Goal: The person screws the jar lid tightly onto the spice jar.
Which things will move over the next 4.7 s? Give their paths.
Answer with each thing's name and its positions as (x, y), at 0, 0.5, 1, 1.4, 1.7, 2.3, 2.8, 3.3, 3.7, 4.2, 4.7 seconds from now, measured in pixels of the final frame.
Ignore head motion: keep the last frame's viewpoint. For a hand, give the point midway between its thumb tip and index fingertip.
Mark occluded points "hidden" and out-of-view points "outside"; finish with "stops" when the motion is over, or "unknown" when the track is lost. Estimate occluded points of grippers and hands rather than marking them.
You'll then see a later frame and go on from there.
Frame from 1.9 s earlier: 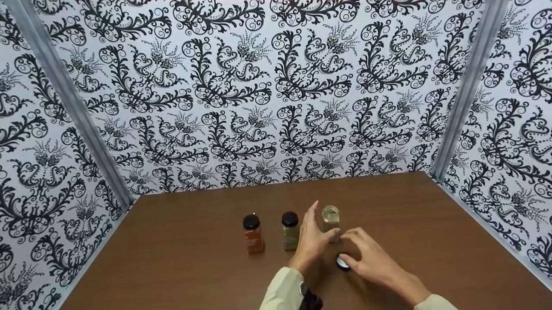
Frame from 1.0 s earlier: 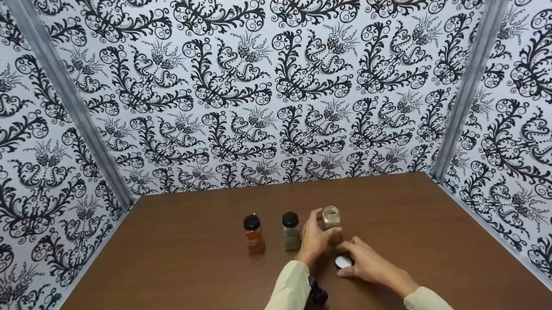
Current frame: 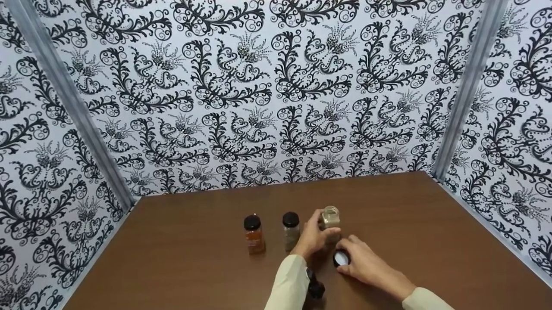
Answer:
black jar lid: (342, 257) (341, 244) (341, 229) (339, 222) (339, 212) (335, 205) (332, 206) stops
right hand: (338, 263) (335, 247) (336, 233) (337, 223) (339, 213) (337, 205) (333, 208) (334, 213) (334, 214) (333, 215) (335, 207)

